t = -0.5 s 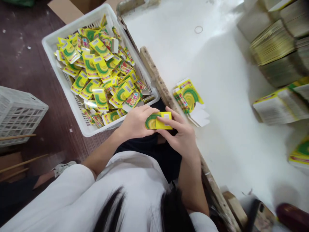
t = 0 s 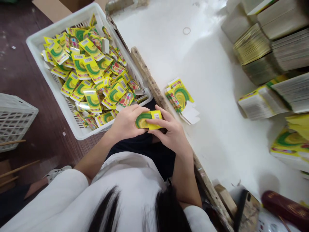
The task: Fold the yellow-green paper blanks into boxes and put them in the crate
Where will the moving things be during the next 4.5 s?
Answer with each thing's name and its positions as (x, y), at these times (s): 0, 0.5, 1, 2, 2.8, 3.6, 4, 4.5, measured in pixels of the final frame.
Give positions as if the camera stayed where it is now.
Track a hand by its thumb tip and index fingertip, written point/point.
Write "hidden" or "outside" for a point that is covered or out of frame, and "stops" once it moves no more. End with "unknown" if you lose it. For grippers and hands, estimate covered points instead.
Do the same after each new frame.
yellow-green paper box blank: (148, 120) (106, 71) (100, 74) (100, 74) (100, 74) (100, 74) (100, 74) hidden
yellow-green paper box blank: (181, 97) (178, 97) (157, 105) (145, 111) (159, 130) (148, 114) (152, 117) (101, 71)
left hand: (145, 126)/(149, 113) (123, 94)/(108, 69) (158, 132)/(160, 107) (147, 112)/(147, 114) (160, 137)/(163, 117) (147, 121)/(149, 107) (150, 124)/(149, 105) (147, 116)/(142, 98)
right hand: (149, 128)/(145, 122) (177, 109)/(187, 100) (156, 121)/(172, 108) (151, 122)/(153, 121) (158, 124)/(156, 108) (156, 120)/(152, 109) (152, 123)/(162, 104) (178, 110)/(187, 102)

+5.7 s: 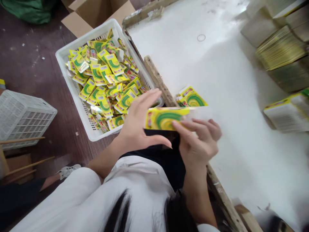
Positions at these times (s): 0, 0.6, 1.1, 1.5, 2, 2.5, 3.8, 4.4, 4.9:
yellow-green paper box blank: (167, 119) (172, 136) (165, 127) (164, 129) (162, 133) (115, 85) (103, 80) stops
yellow-green paper box blank: (193, 99) (193, 99) (193, 99) (193, 99) (193, 99) (193, 99) (166, 118) (171, 127) (178, 137)
left hand: (170, 135)/(162, 97) (170, 143)/(176, 130) (165, 131)/(164, 118) (163, 136)/(163, 122) (160, 139)/(163, 123) (135, 99)/(113, 74) (168, 121)/(163, 118) (168, 138)/(171, 119) (175, 148)/(181, 124)
right hand: (181, 129)/(171, 126) (177, 133)/(179, 112) (166, 133)/(162, 121) (160, 137)/(158, 126) (159, 142)/(156, 134) (192, 118)/(204, 107) (162, 131)/(167, 133) (173, 136)/(180, 129) (180, 129)/(185, 116)

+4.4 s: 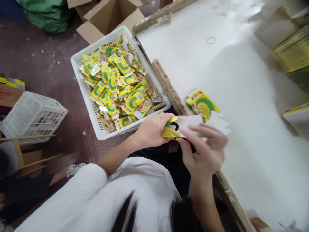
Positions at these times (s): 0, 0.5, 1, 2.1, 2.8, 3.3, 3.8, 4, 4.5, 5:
yellow-green paper box blank: (178, 127) (186, 137) (180, 131) (170, 134) (123, 83) hidden hidden hidden hidden hidden
yellow-green paper box blank: (205, 108) (205, 108) (205, 108) (205, 108) (201, 105) (200, 109) (168, 113) (167, 116) (187, 117) (179, 123)
left hand: (174, 139)/(178, 119) (182, 148)/(189, 125) (181, 145)/(182, 119) (169, 143)/(178, 125) (149, 103)/(135, 80) (180, 141)/(178, 111) (174, 117)/(176, 109) (186, 129)/(172, 114) (177, 126)/(173, 107) (175, 134)/(174, 116)
right hand: (180, 136)/(188, 128) (188, 129)/(192, 116) (177, 139)/(184, 117) (169, 141)/(164, 136) (201, 120)/(206, 113) (194, 122)/(215, 119) (160, 135)/(174, 124) (165, 134)/(174, 128) (191, 130)/(193, 129) (185, 134)/(214, 117)

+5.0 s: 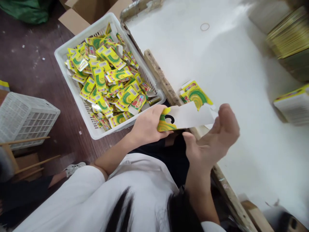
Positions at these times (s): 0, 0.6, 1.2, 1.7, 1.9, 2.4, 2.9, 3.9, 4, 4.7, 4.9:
yellow-green paper box blank: (174, 119) (181, 129) (169, 129) (172, 126) (174, 126) (171, 125) (171, 125) (166, 126) (166, 126) (169, 117) (164, 119)
left hand: (171, 130)/(169, 112) (182, 136)/(185, 117) (172, 130)/(173, 113) (174, 130)/(177, 114) (175, 130)/(178, 116) (169, 131)/(175, 114) (172, 135)/(175, 116) (166, 133)/(171, 118) (165, 133)/(170, 118) (159, 118)/(151, 104) (158, 114)/(151, 103)
right hand: (180, 130)/(209, 111) (182, 123)/(175, 110) (171, 132)/(164, 116) (171, 132)/(165, 119) (174, 132)/(170, 119) (174, 130)/(174, 112) (174, 130)/(167, 121) (166, 134)/(160, 124) (166, 134)/(161, 125) (174, 129)/(172, 121) (171, 132)/(165, 128)

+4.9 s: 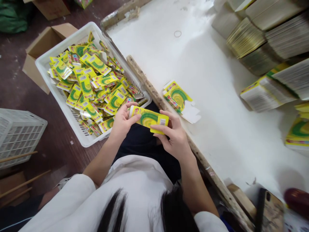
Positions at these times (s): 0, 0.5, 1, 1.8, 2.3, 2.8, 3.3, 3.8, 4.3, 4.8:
yellow-green paper box blank: (149, 119) (148, 120) (151, 119) (115, 97) (104, 80) stops
yellow-green paper box blank: (177, 98) (177, 98) (177, 98) (177, 97) (162, 97) (142, 109) (153, 113) (158, 129) (149, 122) (143, 115)
left hand: (142, 115)/(136, 105) (144, 115)/(139, 107) (145, 118)/(142, 111) (110, 100)/(104, 96) (139, 114)/(140, 99) unknown
right hand: (156, 131)/(151, 127) (154, 133)/(151, 125) (151, 127)/(161, 108) (177, 110)/(182, 101) (164, 114)/(180, 105) (143, 125)/(149, 114) (161, 119)/(155, 116) (154, 122)/(150, 106) (151, 125)/(151, 106) (152, 124)/(147, 115)

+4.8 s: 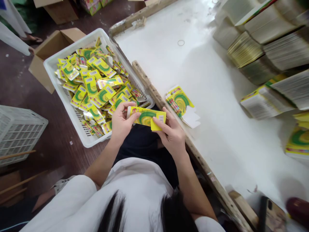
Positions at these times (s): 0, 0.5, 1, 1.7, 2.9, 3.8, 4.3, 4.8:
yellow-green paper box blank: (147, 117) (150, 117) (102, 97) hidden hidden hidden hidden hidden
yellow-green paper box blank: (180, 102) (180, 102) (179, 100) (184, 104) (137, 111) (161, 119) (155, 121) (153, 121)
left hand: (143, 114)/(136, 106) (145, 114)/(138, 107) (113, 97)/(92, 83) (137, 106)/(134, 95) (111, 102)/(140, 102) (156, 130)/(158, 110) (155, 127)/(156, 108) (151, 129)/(152, 113)
right hand: (156, 126)/(151, 118) (156, 125)/(152, 117) (179, 112)/(186, 103) (180, 116)/(189, 108) (139, 132)/(146, 120) (167, 119)/(164, 105) (158, 124)/(154, 109) (157, 128)/(152, 121)

